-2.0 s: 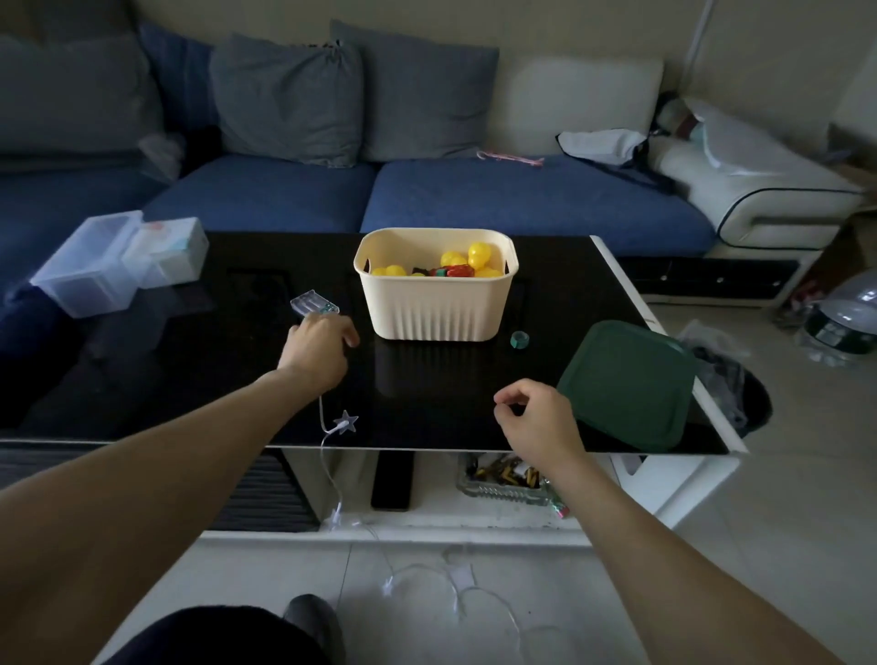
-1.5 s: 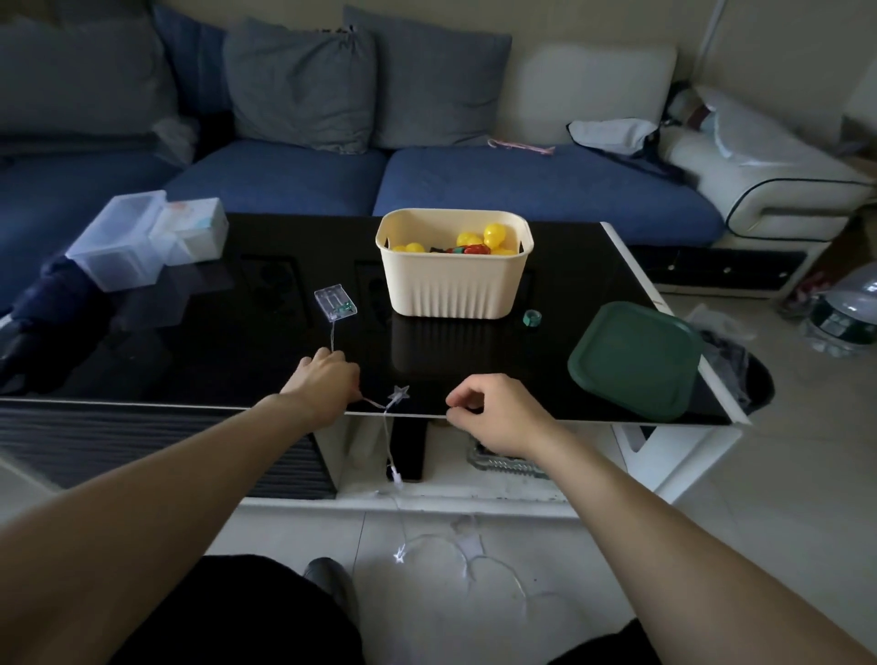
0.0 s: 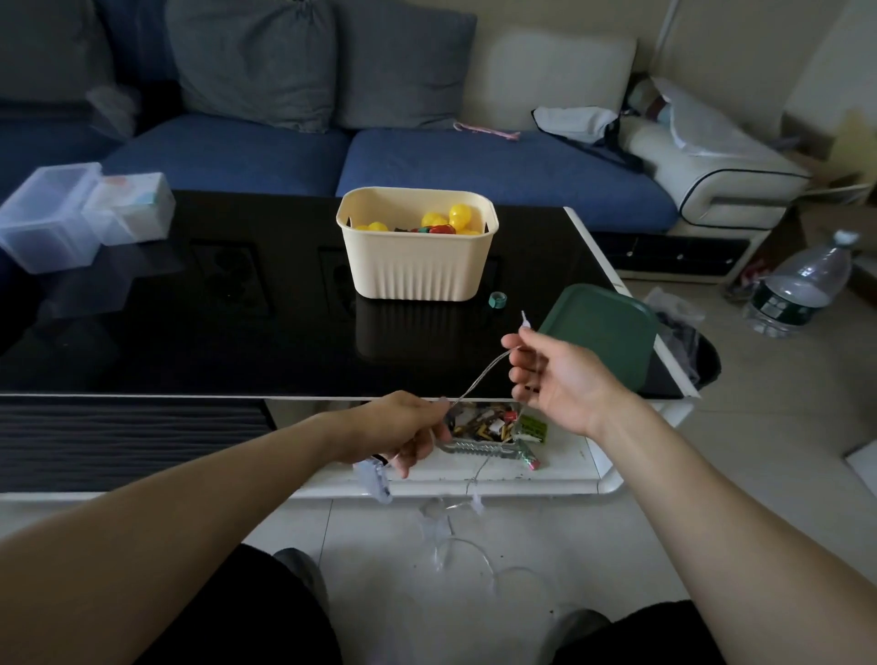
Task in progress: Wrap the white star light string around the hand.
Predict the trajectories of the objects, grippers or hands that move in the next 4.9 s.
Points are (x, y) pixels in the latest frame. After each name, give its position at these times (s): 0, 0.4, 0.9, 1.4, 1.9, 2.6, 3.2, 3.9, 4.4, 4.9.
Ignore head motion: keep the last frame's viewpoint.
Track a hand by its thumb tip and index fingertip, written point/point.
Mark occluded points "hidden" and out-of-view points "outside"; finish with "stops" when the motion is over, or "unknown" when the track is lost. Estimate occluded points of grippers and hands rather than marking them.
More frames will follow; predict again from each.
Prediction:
white star light string: (466, 394) (453, 401) (450, 389) (446, 384) (418, 402) (413, 421) (440, 418) (441, 408) (434, 404) (441, 413)
left hand: (447, 399)/(443, 444) (467, 374)/(473, 411) (445, 353)/(458, 369) (376, 324)/(389, 337) (361, 322)/(377, 333) (415, 341)/(429, 348) (448, 377)/(463, 384) (450, 355)/(466, 369) (445, 354)/(462, 365) (457, 357)/(468, 374)
right hand: (514, 335)/(498, 345) (463, 379)/(456, 403) (453, 389)/(455, 362) (470, 419)/(472, 423) (514, 445)/(541, 459) (484, 403)/(487, 411) (482, 364)/(487, 361) (469, 361)/(469, 354) (464, 360)/(463, 361) (459, 342)/(465, 356)

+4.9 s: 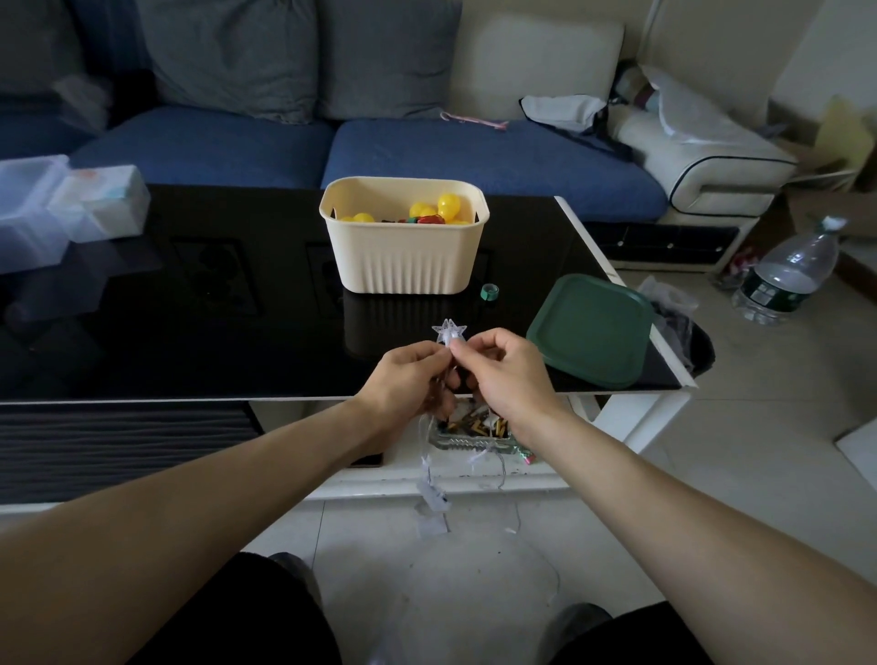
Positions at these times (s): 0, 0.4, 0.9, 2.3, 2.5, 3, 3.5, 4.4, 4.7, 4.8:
white star light string: (433, 411) (410, 405) (407, 398) (400, 408) (409, 407) (410, 443) (400, 420) (427, 403) (405, 409) (398, 406)
left hand: (449, 352)/(461, 370) (414, 346)/(426, 363) (392, 328)/(401, 338) (388, 329)/(402, 339) (410, 334)/(425, 347) (436, 378)/(446, 396) (418, 341)/(426, 360) (439, 343)/(454, 359) (428, 335)/(445, 353) (417, 331)/(432, 352)
right hand: (451, 337)/(457, 351) (420, 379)/(422, 331) (457, 431)/(464, 431) (484, 390)/(487, 393) (460, 397)/(458, 399) (454, 424)/(443, 410) (454, 402)/(478, 461) (442, 345)/(448, 348) (442, 349)/(426, 325) (424, 365)/(415, 327)

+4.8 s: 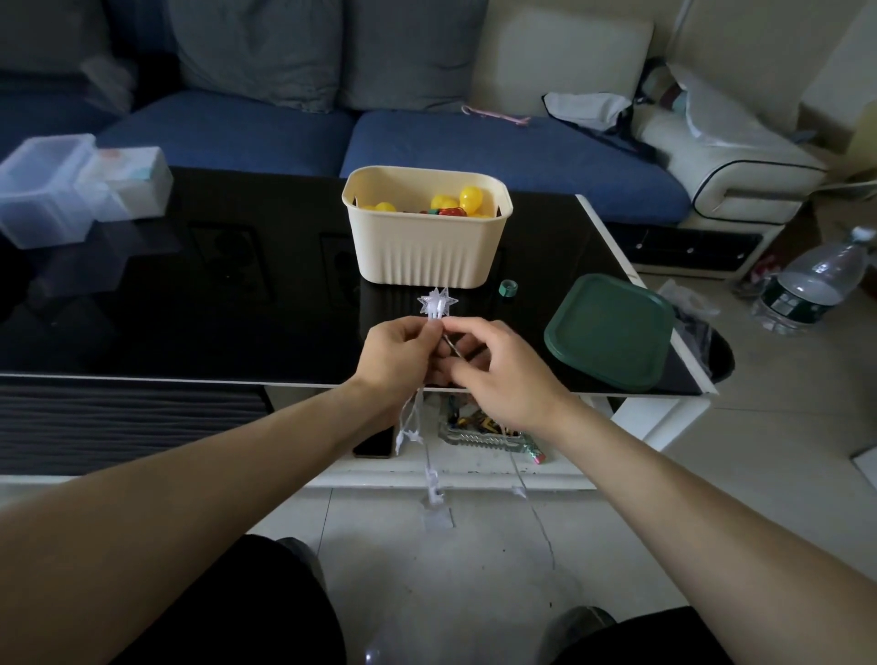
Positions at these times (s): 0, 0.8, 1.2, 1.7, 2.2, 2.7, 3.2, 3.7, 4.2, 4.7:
white star light string: (415, 398) (415, 377) (392, 372) (412, 379) (430, 431) (423, 427) (423, 394) (425, 406) (427, 409) (415, 387)
left hand: (437, 323)/(452, 345) (396, 297)/(414, 313) (365, 298)/(388, 306) (398, 305)/(411, 309) (447, 369)/(459, 377) (434, 378)/(443, 381) (423, 337)/(434, 333) (448, 348)/(472, 365) (444, 344)/(462, 368) (421, 313)/(441, 325)
right hand: (444, 357)/(436, 319) (499, 439)/(484, 404) (519, 438)/(527, 439) (484, 397)/(488, 400) (464, 423)/(453, 420) (435, 395)/(491, 394) (469, 368)/(458, 424) (457, 345)/(463, 337) (456, 357)/(441, 341) (440, 363)/(448, 365)

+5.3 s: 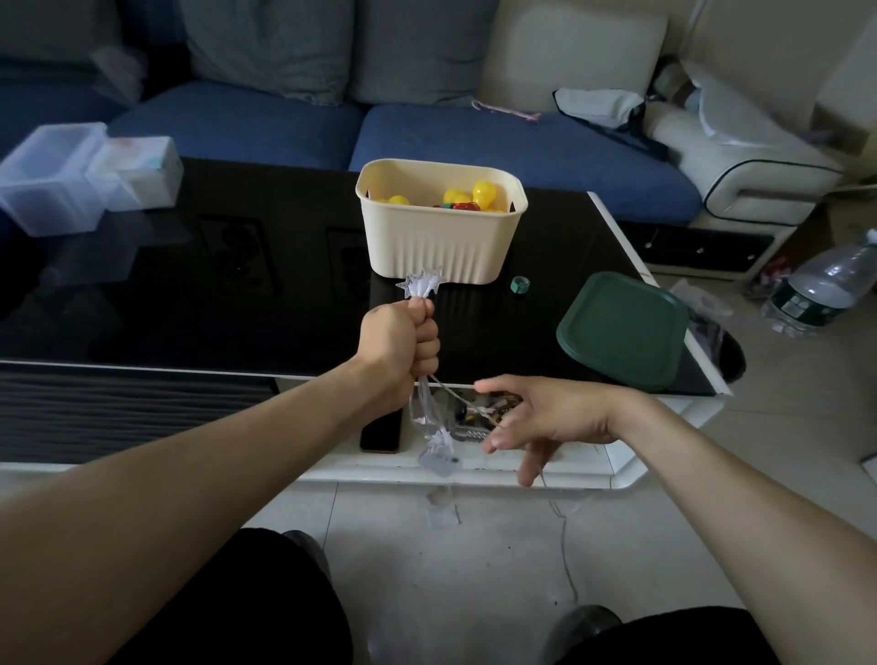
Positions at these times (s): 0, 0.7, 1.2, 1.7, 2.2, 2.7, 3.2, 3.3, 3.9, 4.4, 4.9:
white star light string: (423, 385) (410, 380) (422, 378) (398, 382) (391, 378) (429, 376) (452, 396) (451, 400) (445, 406) (460, 404) (432, 404)
left hand: (419, 312)/(427, 315) (399, 307)/(407, 311) (421, 288)/(431, 310) (393, 281)/(409, 308) (380, 290)/(398, 306) (411, 297)/(431, 309) (463, 334)/(478, 349) (464, 338)/(479, 355) (460, 334)/(473, 348) (476, 340)/(490, 357) (452, 333)/(465, 355)
right hand: (495, 449)/(474, 395) (513, 437)/(519, 443) (453, 463)/(461, 478) (513, 457)/(539, 470) (565, 433)/(571, 435) (536, 366)/(541, 355) (482, 394)/(494, 384) (479, 392)/(493, 376) (490, 362)/(489, 378) (488, 337)/(491, 339) (462, 375)/(454, 325)

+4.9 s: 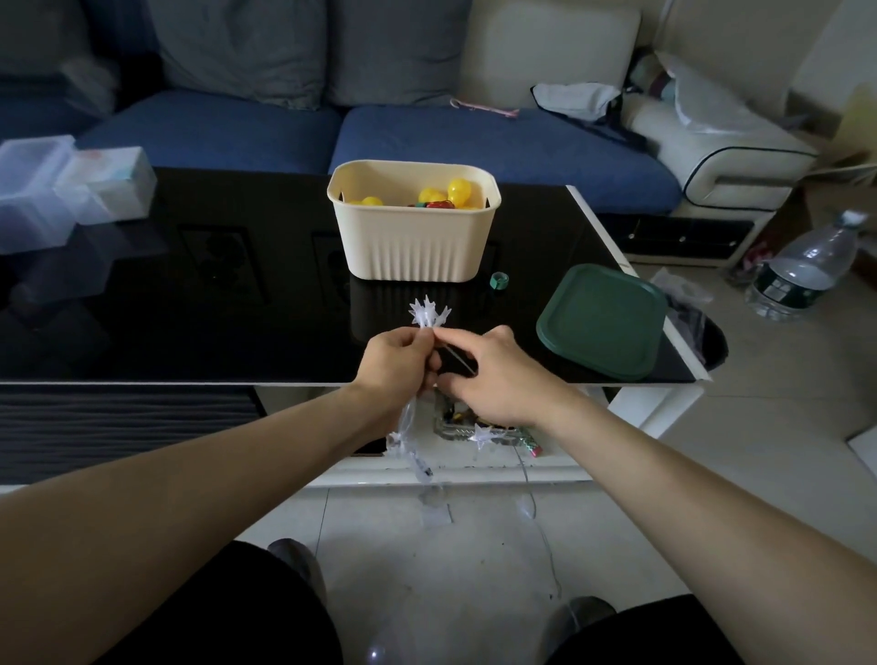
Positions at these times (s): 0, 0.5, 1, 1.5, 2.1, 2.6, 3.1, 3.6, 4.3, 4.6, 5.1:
white star light string: (410, 404) (405, 375) (394, 368) (375, 379) (385, 387) (384, 389) (360, 385) (385, 394) (413, 426) (410, 408) (416, 404)
left hand: (428, 332)/(441, 354) (383, 307)/(404, 309) (360, 317)/(367, 309) (359, 320)/(367, 311) (374, 318)/(384, 314) (377, 314)/(388, 314) (352, 317)/(365, 314) (393, 320)/(407, 330) (443, 362)/(452, 385) (428, 341)/(438, 354) (438, 328)/(446, 353)
right hand: (438, 374)/(429, 324) (466, 396)/(473, 401) (479, 399)/(492, 420) (516, 400)/(528, 425) (423, 474)/(442, 487) (422, 438)/(439, 472) (495, 463)/(511, 475) (453, 402)/(455, 418) (445, 384)/(452, 356) (445, 370)/(454, 350) (455, 331)/(450, 347)

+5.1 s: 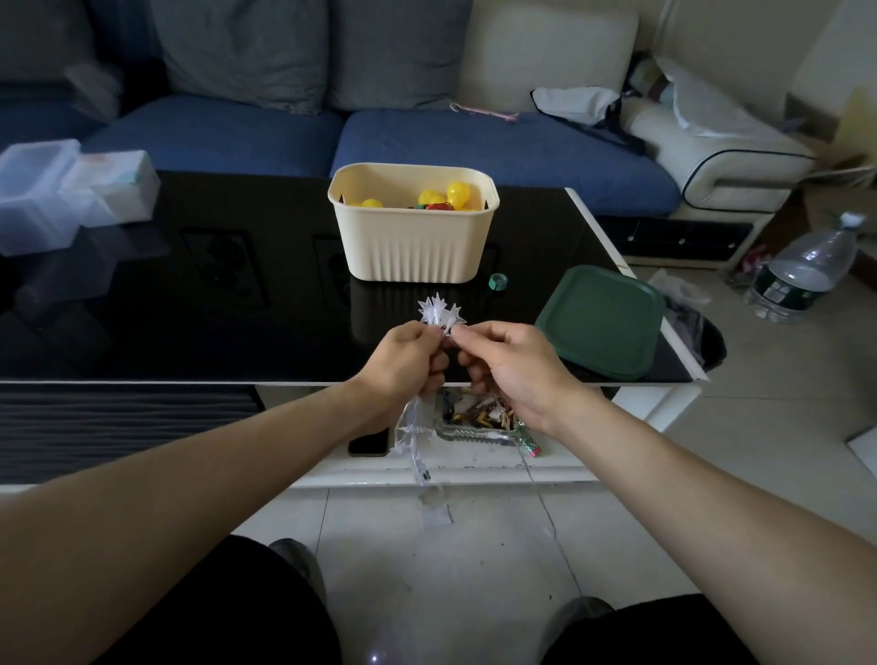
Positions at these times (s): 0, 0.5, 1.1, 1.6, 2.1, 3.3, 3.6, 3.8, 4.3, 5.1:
white star light string: (415, 402) (428, 402) (400, 407) (406, 365) (376, 378) (432, 399) (434, 413) (430, 415) (425, 400) (427, 398)
left hand: (437, 328)/(445, 352) (442, 342)/(450, 364) (426, 341)/(435, 361) (384, 305)/(397, 306) (361, 313)/(363, 311) (431, 331)/(445, 342) (447, 349)/(458, 367) (443, 351)/(459, 370) (427, 332)/(439, 345) (434, 332)/(451, 353)
right hand: (453, 330)/(448, 346) (454, 341)/(448, 350) (436, 371)/(428, 345) (452, 439)/(452, 416) (495, 432)/(504, 432) (453, 403)/(460, 402) (450, 412)/(453, 409) (439, 407)/(446, 398) (451, 386)/(481, 361) (465, 339)/(452, 342)

